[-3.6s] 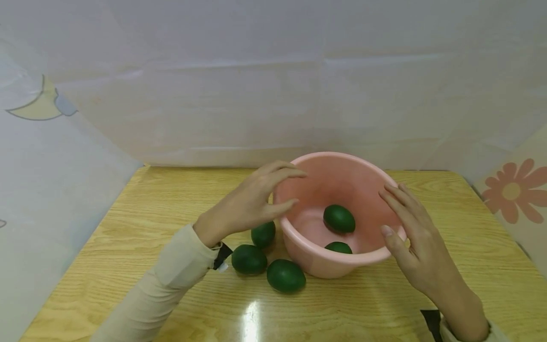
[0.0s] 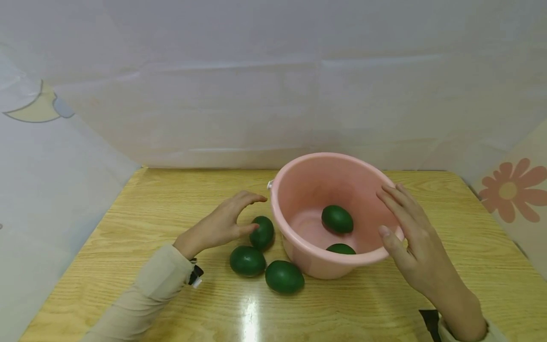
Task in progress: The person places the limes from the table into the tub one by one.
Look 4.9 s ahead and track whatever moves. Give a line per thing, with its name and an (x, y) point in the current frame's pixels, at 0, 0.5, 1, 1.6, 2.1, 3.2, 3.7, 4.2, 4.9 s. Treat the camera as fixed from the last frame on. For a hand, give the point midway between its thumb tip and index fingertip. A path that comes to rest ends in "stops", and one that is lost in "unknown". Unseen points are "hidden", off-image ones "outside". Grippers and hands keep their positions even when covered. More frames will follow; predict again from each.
dark green lime: (262, 233) (262, 233) (262, 233) (262, 233) (261, 233) (260, 233) (259, 233) (256, 227) (254, 223)
left hand: (268, 214) (269, 219) (269, 223) (271, 228) (271, 231) (273, 231) (272, 230) (267, 225) (265, 223)

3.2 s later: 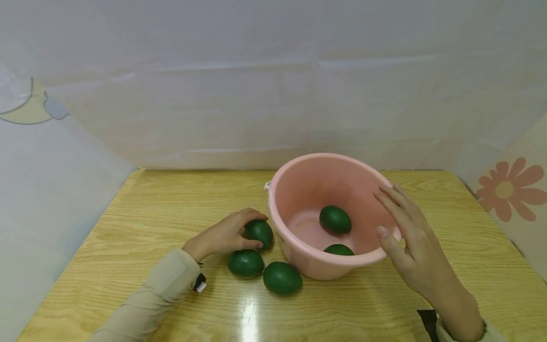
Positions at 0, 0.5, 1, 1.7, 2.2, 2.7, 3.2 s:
dark green lime: (258, 235) (257, 234) (254, 228) (252, 224) (248, 219) (245, 213) hidden
left hand: (271, 232) (270, 231) (265, 227) (263, 224) (260, 219) (256, 214) unknown

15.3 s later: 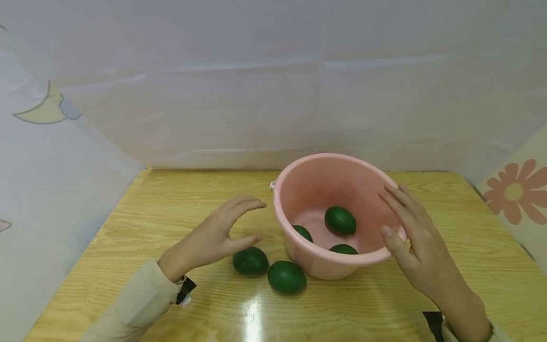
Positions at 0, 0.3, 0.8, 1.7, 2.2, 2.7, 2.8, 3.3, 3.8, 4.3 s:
left hand: (269, 222) (267, 228) (265, 236) (264, 251) (265, 256) (265, 262) (265, 263) (264, 264) (263, 261) (262, 254)

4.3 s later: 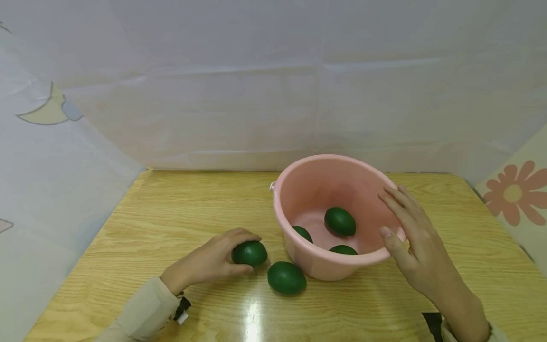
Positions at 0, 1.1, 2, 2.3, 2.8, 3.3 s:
dark green lime: (250, 254) (245, 233) (244, 216) (244, 210) (247, 203) hidden
left hand: (262, 255) (258, 236) (256, 220) (255, 215) (259, 208) unknown

